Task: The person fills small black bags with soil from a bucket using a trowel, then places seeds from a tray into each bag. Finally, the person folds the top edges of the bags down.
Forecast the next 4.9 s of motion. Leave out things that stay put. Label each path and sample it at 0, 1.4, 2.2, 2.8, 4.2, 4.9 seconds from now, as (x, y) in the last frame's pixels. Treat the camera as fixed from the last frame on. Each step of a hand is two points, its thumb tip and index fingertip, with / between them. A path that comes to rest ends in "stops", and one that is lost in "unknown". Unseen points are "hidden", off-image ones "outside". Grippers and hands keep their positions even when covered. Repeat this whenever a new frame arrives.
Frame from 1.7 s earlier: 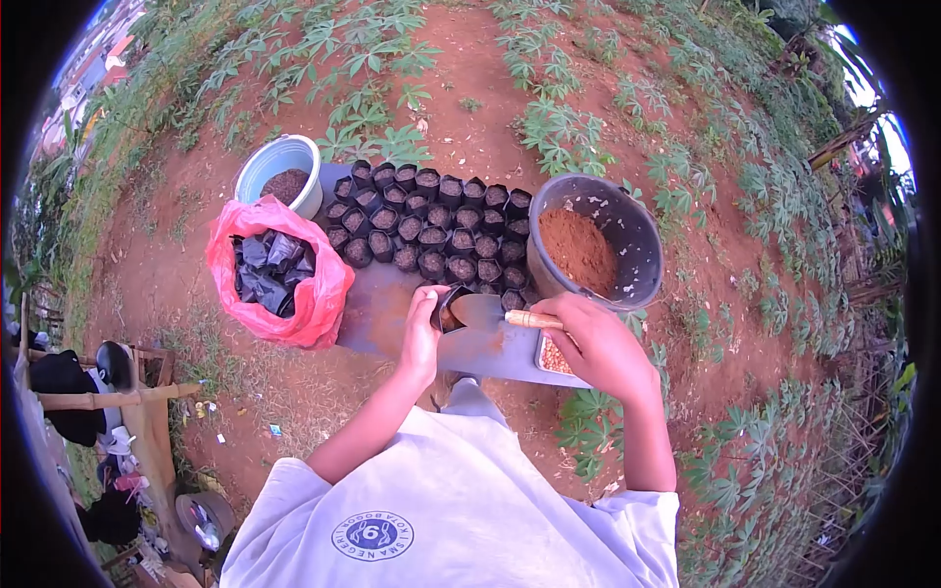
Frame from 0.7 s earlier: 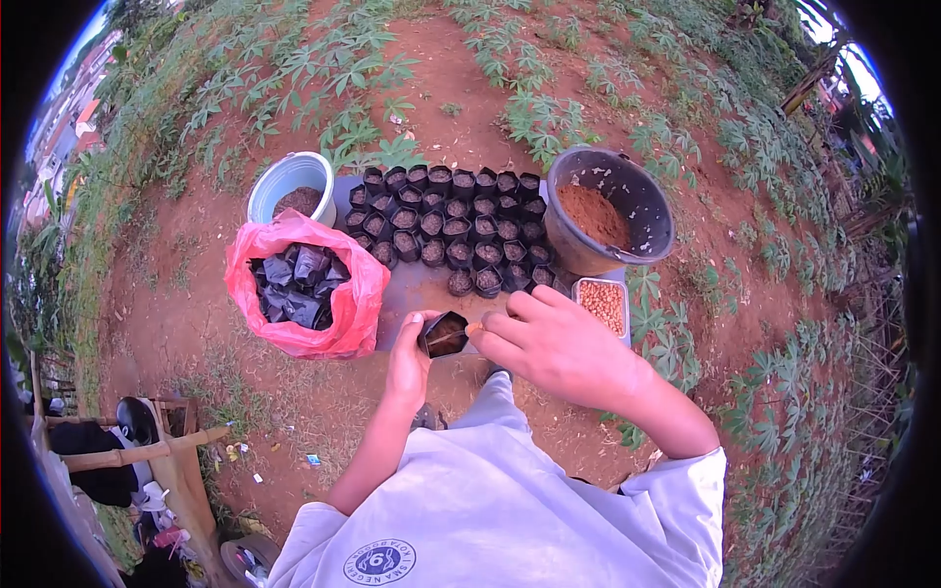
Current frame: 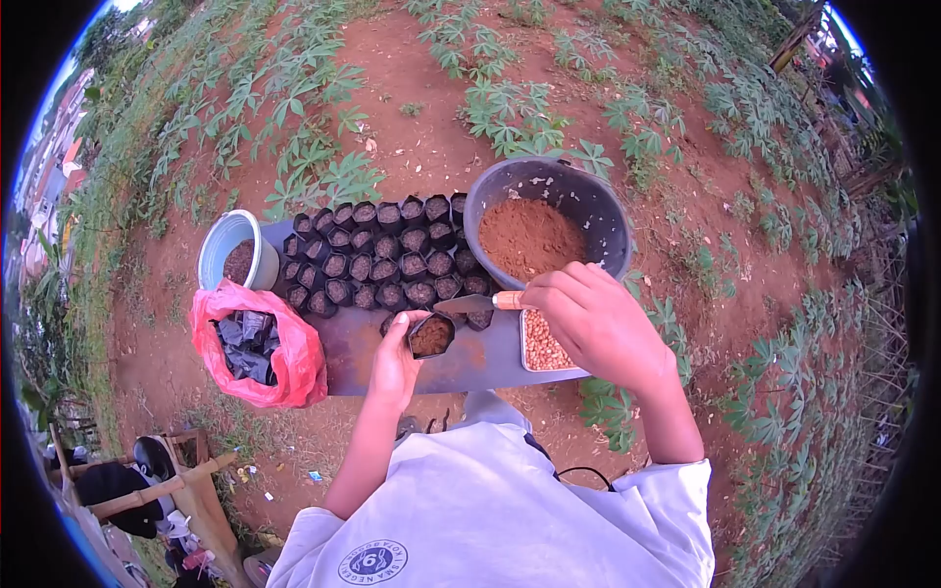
small trowel with wooden handle: (493, 301) (559, 235) (539, 253) (538, 256) (463, 345) (384, 460)
small black planting bag: (429, 335) (462, 310) (447, 322) (449, 322) (409, 362) (392, 426)
left hand: (401, 315)/(425, 314) (438, 298)/(453, 292) (421, 313)/(436, 304) (424, 314)/(439, 304) (384, 356)/(398, 344) (367, 418)/(380, 406)
right hand: (554, 322)/(536, 302) (586, 234)/(579, 226) (566, 250)/(559, 242) (565, 250)/(557, 242) (513, 334)/(501, 320) (407, 469)/(400, 449)

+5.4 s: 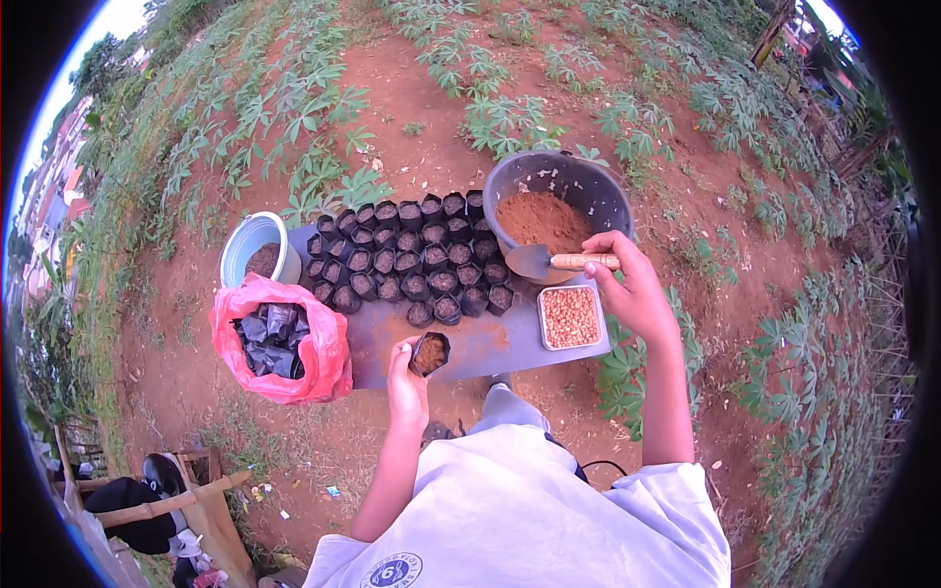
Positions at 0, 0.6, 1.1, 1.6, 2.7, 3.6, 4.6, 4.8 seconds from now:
small trowel with wooden handle: (553, 262) (589, 223) (566, 221) (561, 223) (556, 239) (556, 246) (538, 217) (522, 225)
small black planting bag: (428, 354) (475, 274) (482, 264) (485, 257) (423, 276) (417, 259) (474, 266) (465, 273)
left hand: (405, 346)/(417, 339) (457, 264)/(466, 260) (463, 255)/(471, 251) (465, 248)/(473, 245) (403, 266)/(414, 262) (401, 246)/(411, 245) (454, 258)/(463, 253) (442, 266)/(452, 260)
right hand: (590, 268)/(590, 250) (609, 217)/(605, 205) (595, 205)/(589, 198) (587, 207)/(579, 197) (580, 222)/(577, 219) (580, 228)/(575, 224) (573, 192)/(567, 190) (558, 193)/(552, 192)

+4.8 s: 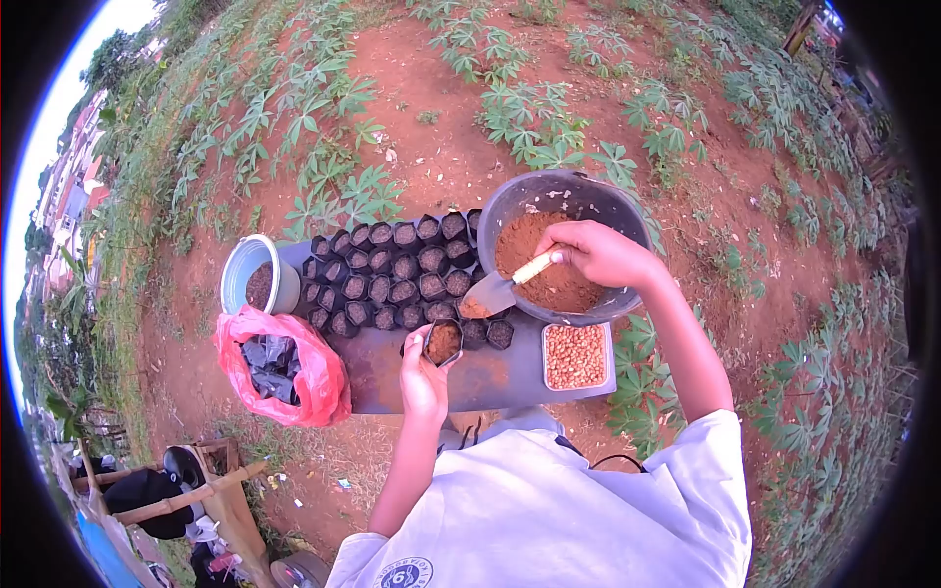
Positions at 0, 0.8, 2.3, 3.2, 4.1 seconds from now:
small trowel with wooden handle: (515, 279) (389, 381) (567, 292) stops
small black planting bag: (443, 343) (357, 398) (445, 357) (438, 397) (439, 390)
left hand: (416, 337)/(430, 327) (332, 393)/(348, 381) (427, 348)/(438, 342) (433, 396)/(431, 384) (426, 390)/(420, 389)
right hand: (554, 257)/(547, 254) (374, 426)/(371, 408) (495, 355)/(503, 342) (450, 396)/(456, 401) (456, 392)/(463, 393)

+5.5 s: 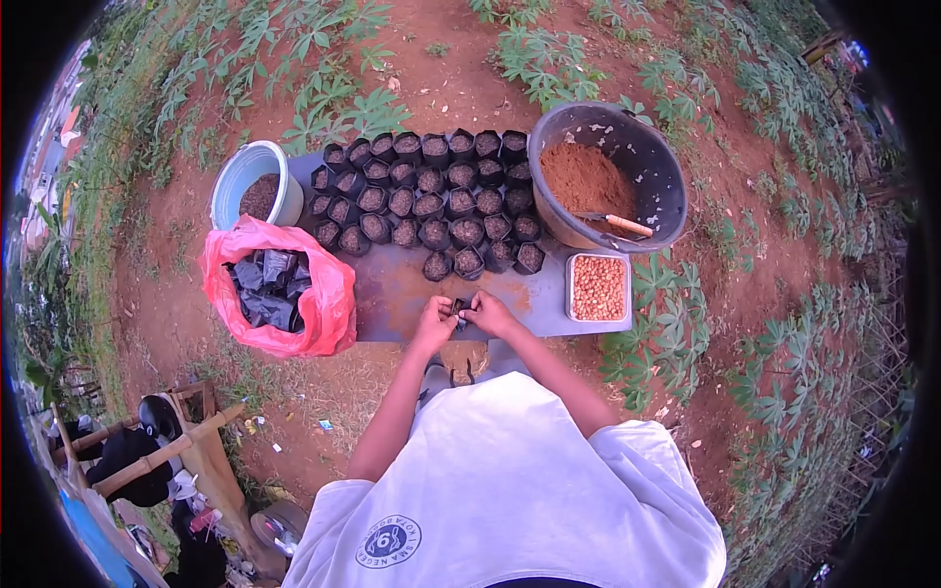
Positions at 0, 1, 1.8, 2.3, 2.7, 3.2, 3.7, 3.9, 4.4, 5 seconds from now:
small black planting bag: (460, 312) (457, 315) (457, 319) (458, 319) (462, 317) (468, 317) (472, 320) (473, 321) (477, 322) (482, 320)
left hand: (457, 317)/(449, 302) (456, 321)/(448, 309) (446, 318)/(444, 316) (448, 320)/(445, 318) (455, 317)/(445, 317) (462, 317)/(455, 311) (462, 318)/(462, 315) (463, 320)/(461, 316) (470, 324)/(469, 316) (475, 327)/(477, 309)
right hand: (461, 314)/(475, 308) (457, 316)/(474, 309) (466, 322)/(465, 311) (470, 314)/(469, 309) (480, 323)/(477, 316) (484, 324)/(483, 318) (490, 323)/(488, 317) stops

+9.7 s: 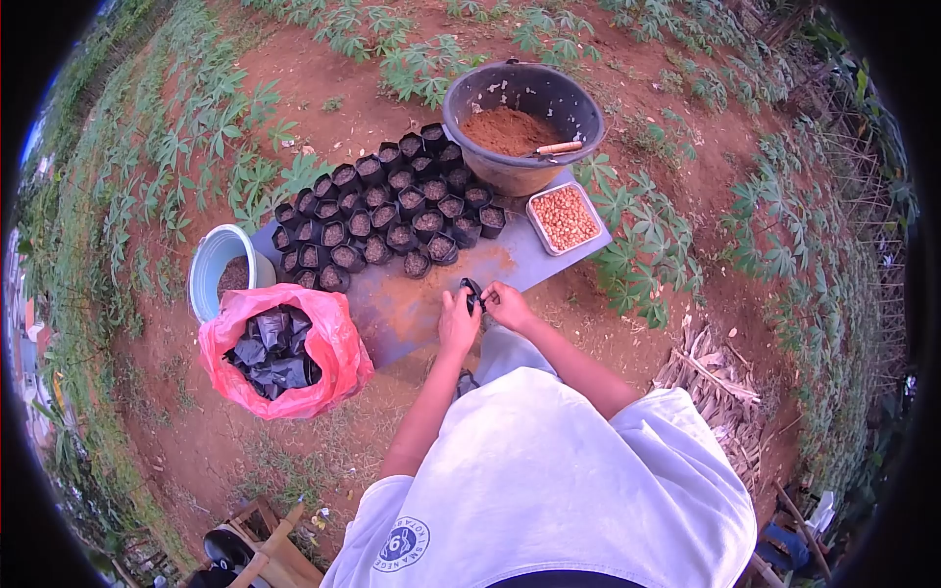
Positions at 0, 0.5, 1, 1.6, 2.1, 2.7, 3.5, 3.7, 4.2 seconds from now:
right hand: (487, 303)/(486, 297) (483, 294)/(480, 286) (476, 300)/(471, 290) (475, 300)/(466, 291) (470, 292)/(476, 286) (469, 299)/(480, 294) (470, 300)/(470, 285) (471, 299)/(470, 286) (469, 293)/(462, 276)

